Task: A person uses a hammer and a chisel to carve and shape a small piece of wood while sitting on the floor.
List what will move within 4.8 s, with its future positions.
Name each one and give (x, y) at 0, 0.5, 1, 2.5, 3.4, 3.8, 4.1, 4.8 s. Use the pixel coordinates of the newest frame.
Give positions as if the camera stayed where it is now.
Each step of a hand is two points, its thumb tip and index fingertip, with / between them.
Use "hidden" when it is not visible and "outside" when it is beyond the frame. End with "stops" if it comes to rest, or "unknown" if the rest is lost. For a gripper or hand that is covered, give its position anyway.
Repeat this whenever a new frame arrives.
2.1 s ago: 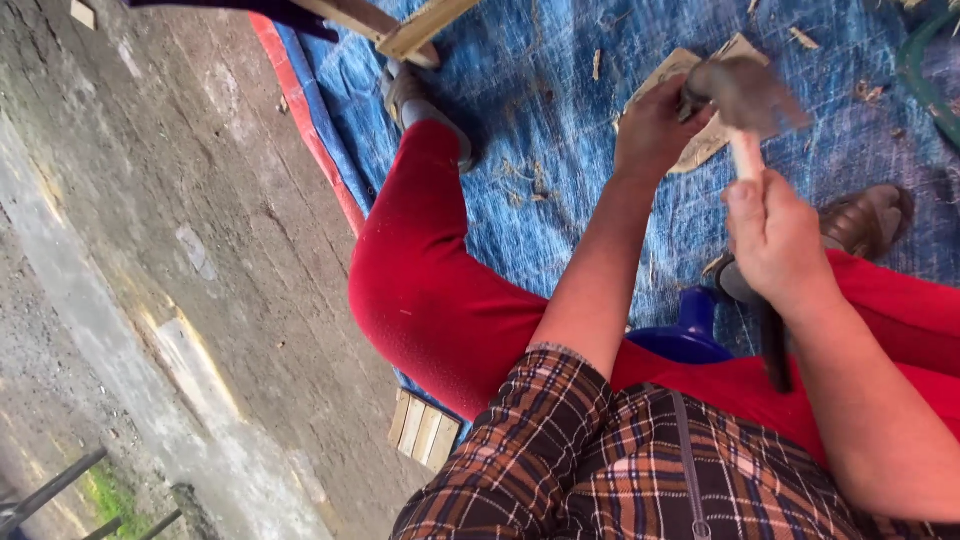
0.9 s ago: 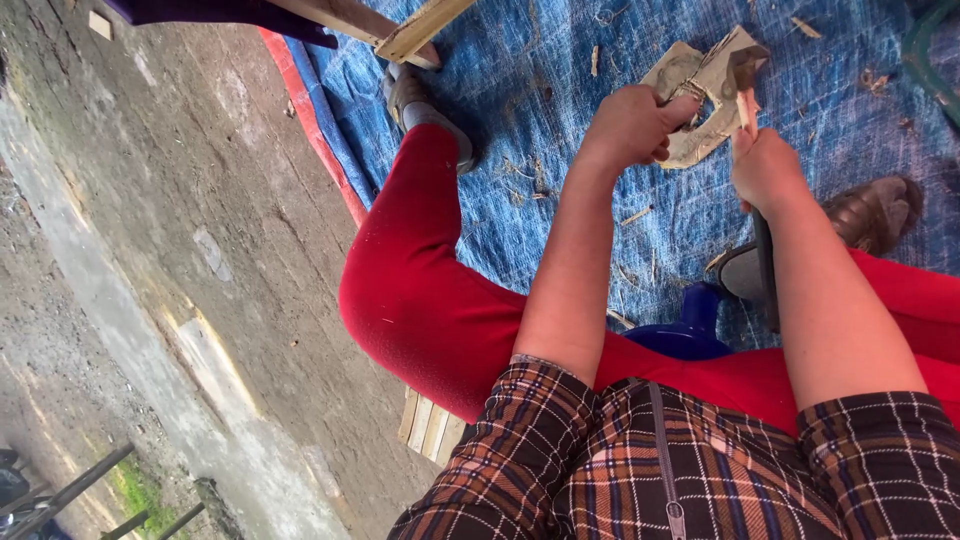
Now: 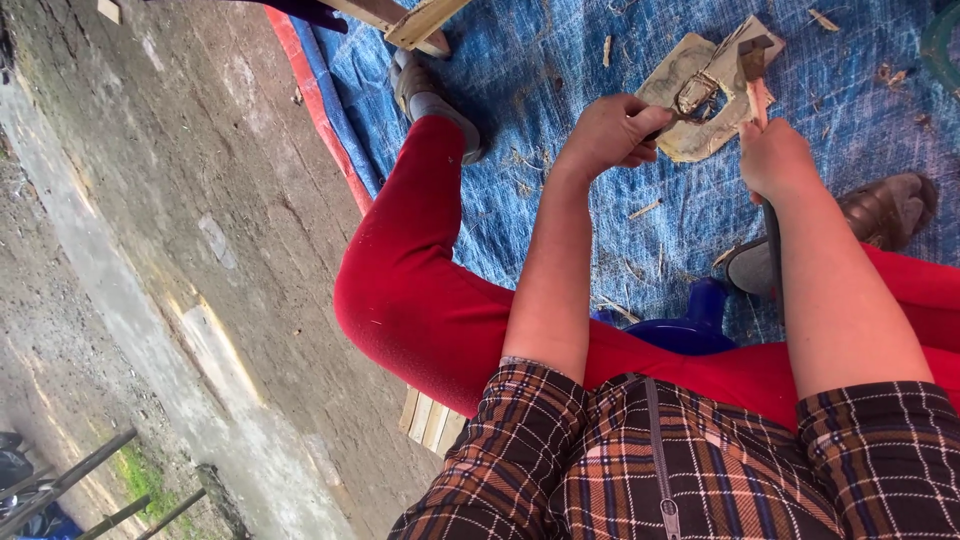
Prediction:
claw hammer: (763, 143) (766, 140) (771, 136) (761, 127) (770, 123) (774, 124) stops
dark-handled chisel: (654, 123) (657, 121) (658, 120) (658, 120) (655, 139) (657, 145) (656, 150) (657, 156)
left hand: (670, 114)/(656, 124) (661, 116)/(653, 124) (651, 118)/(648, 116) (653, 124)/(646, 126) (639, 158)/(637, 148) (637, 171)/(635, 156) (636, 184)/(634, 162) (636, 196)/(633, 169)
right hand: (748, 127)/(757, 149) (752, 125)/(759, 149) (756, 122)/(765, 145) (741, 101)/(753, 119) (750, 96)/(760, 112) (757, 96)/(763, 108) (761, 96)/(764, 110) (765, 93)/(769, 93)

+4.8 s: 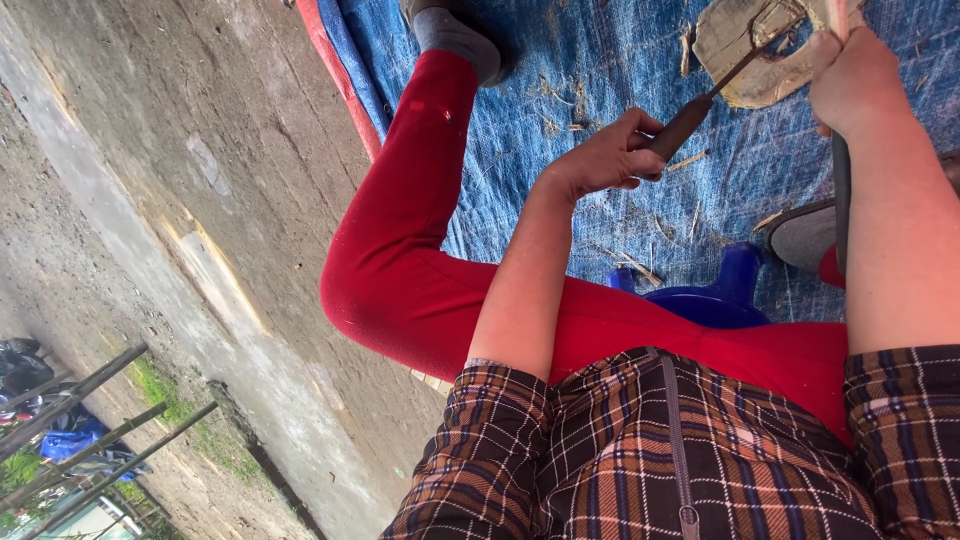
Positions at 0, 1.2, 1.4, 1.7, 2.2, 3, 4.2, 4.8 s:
claw hammer: (840, 75) (863, 88) (865, 111) (820, 151) (822, 156) (820, 160) (957, 109) outside
dark-handled chisel: (689, 117) (741, 58) (743, 43) (712, 15) outside outside outside outside
flat wooden piece with a hole: (768, 36) (804, 18) (796, 29) (811, 58) stops
left hand: (661, 165)/(659, 130) (765, 72)/(738, 40) (766, 62)/(735, 26) (732, 23)/outside (796, 2)/outside outside outside outside
right hand: (828, 38)/(831, 35) (870, 30)/(842, 63) (863, 61)/(846, 86) (811, 118)/(802, 151) (810, 121)/(804, 146) (806, 123)/(800, 147) (953, 75)/(914, 91) (949, 178)/(933, 130)

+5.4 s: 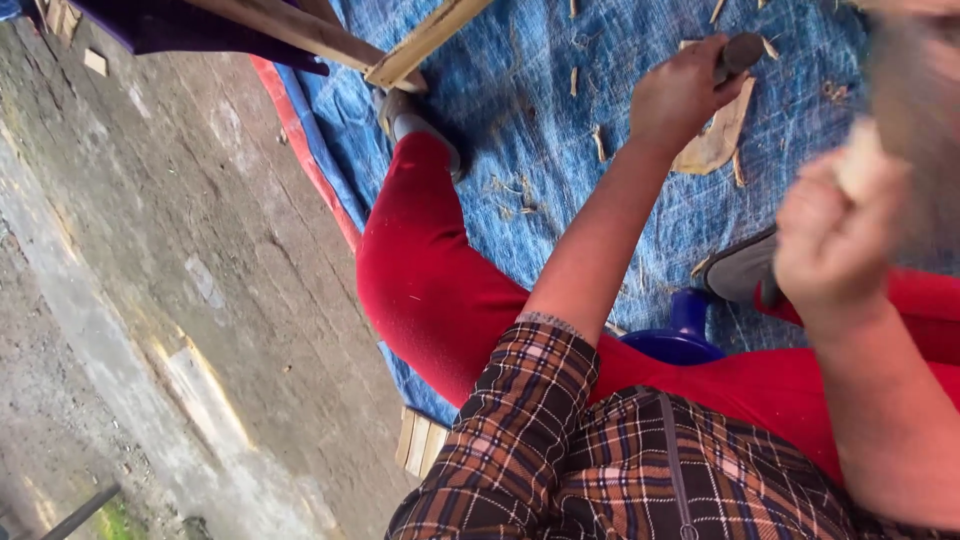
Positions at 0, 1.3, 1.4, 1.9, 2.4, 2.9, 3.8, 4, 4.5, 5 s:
claw hammer: (855, 180) (832, 157) (899, 168) (834, 150) (843, 149) (765, 140) (744, 195) (732, 189) stops
dark-handled chisel: (734, 60) (730, 63) (731, 64) (727, 65) (685, 71) (687, 68) (688, 70) (698, 66) (683, 81) (707, 45)
left hand: (737, 73)/(720, 35) (732, 80)/(718, 53) (734, 76)/(720, 56) (734, 90)/(722, 47) (708, 83)/(676, 60) (700, 92)/(685, 66) (696, 93)/(689, 60) (707, 89)/(701, 64) (705, 35)/(689, 42) (719, 61)/(704, 53)
right hand: (826, 184)/(850, 140) (813, 154)/(813, 156) (874, 185)/(854, 149) (820, 149)/(806, 160) (829, 134)/(808, 154) (746, 146)/(757, 139) (728, 154)/(722, 182) (717, 155)/(712, 182) stops

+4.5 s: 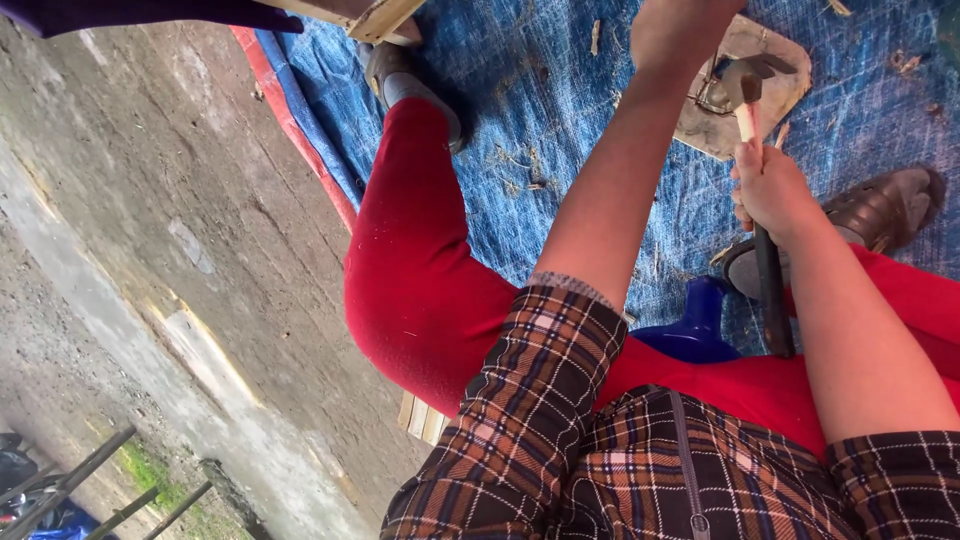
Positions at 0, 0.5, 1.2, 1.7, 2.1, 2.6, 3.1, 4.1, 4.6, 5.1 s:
claw hammer: (758, 180) (758, 178) (783, 167) (823, 153) (914, 167) (817, 161) (800, 169) (778, 189) (754, 191) (764, 197)
dark-handled chisel: (715, 52) (750, 12) (692, 49) (722, 55) (723, 58) (734, 53) (737, 61) (733, 73) (720, 112) (707, 152)
left hand: outside/(727, 4) (763, 33)/(745, 21) (727, 64)/(678, 30) (750, 74)/(715, 38) (745, 71)/(722, 45) (755, 69)/(724, 50) (755, 75)/(727, 63) (758, 102)/(740, 52) (784, 64)/(744, 71) (697, 199)/(687, 190)
right hand: (744, 145)/(736, 175) (749, 139)/(736, 171) (796, 124)/(773, 149) (821, 115)/(807, 136) (908, 140)/(878, 140) (798, 162)/(810, 165) (783, 167)/(800, 163) (774, 158)/(759, 179) (746, 157)/(735, 180) (754, 161)/(743, 183)

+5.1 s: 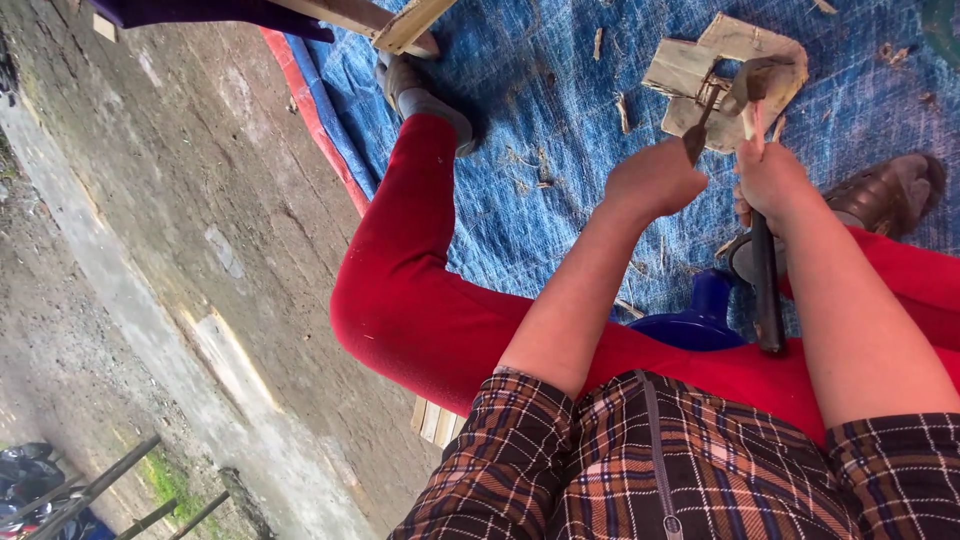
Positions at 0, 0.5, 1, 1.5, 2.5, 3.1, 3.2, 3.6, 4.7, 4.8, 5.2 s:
claw hammer: (759, 180) (766, 184) (761, 183) (762, 185) (756, 185) (759, 187) (759, 184) (763, 184) (749, 176) (759, 162) (795, 146)
dark-handled chisel: (696, 135) (643, 155) (665, 129) (669, 112) (693, 91) (700, 119) (691, 123) (651, 146) (640, 129) (628, 130) (607, 120)
left hand: (688, 181)/(679, 175) (602, 195)/(614, 182) (652, 144)/(638, 150) (644, 128)/(642, 136) (664, 104)/(662, 100) (687, 162)/(687, 169) (675, 149)/(670, 158) (649, 176)/(631, 172) (642, 168)/(621, 169) (636, 168)/(616, 171) (625, 157)/(599, 152)
right hand: (747, 145)/(738, 167) (756, 140)/(747, 167) (749, 144)/(742, 168) (752, 147)/(743, 170) (745, 149)/(738, 173) (743, 154)/(738, 176) (744, 155)/(739, 176) (746, 150)/(741, 174) (743, 135)/(727, 160) (760, 123)/(746, 144) (797, 120)/(795, 130)

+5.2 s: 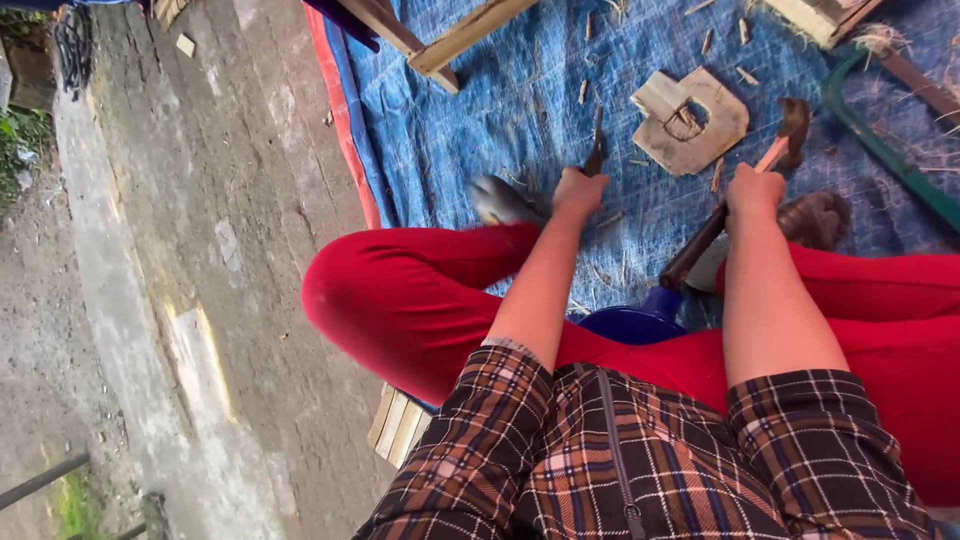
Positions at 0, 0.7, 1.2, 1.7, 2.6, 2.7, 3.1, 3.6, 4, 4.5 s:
claw hammer: (746, 187) (771, 224) (765, 226) (763, 219) (765, 218) (765, 218) (767, 222) (770, 224) (773, 222) (785, 179)
dark-handled chisel: (594, 158) (596, 153) (596, 153) (596, 153) (596, 153) (596, 153) (596, 153) (600, 154) (605, 157) (634, 170)
flat wooden piece with a hole: (691, 120) (685, 115) (697, 125) (687, 134) (683, 141) (683, 142) (683, 147) (676, 133) stops
left hand: (604, 177)/(583, 175) (667, 120)/(685, 113) (679, 123)/(688, 108) (674, 129)/(681, 109) (676, 143)/(670, 147) (678, 143)/(679, 149) (692, 147)/(687, 146) (601, 156)/(592, 163) (616, 154)/(591, 127) (640, 144)/(645, 156)
right hand: (747, 165)/(746, 175) (755, 214)/(789, 217) (751, 215)/(780, 222) (751, 212)/(779, 221) (752, 211)/(782, 218) (752, 212)/(782, 219) (754, 215)/(784, 221) (755, 221)/(791, 221) (762, 220)/(792, 216) (776, 165)/(776, 161)

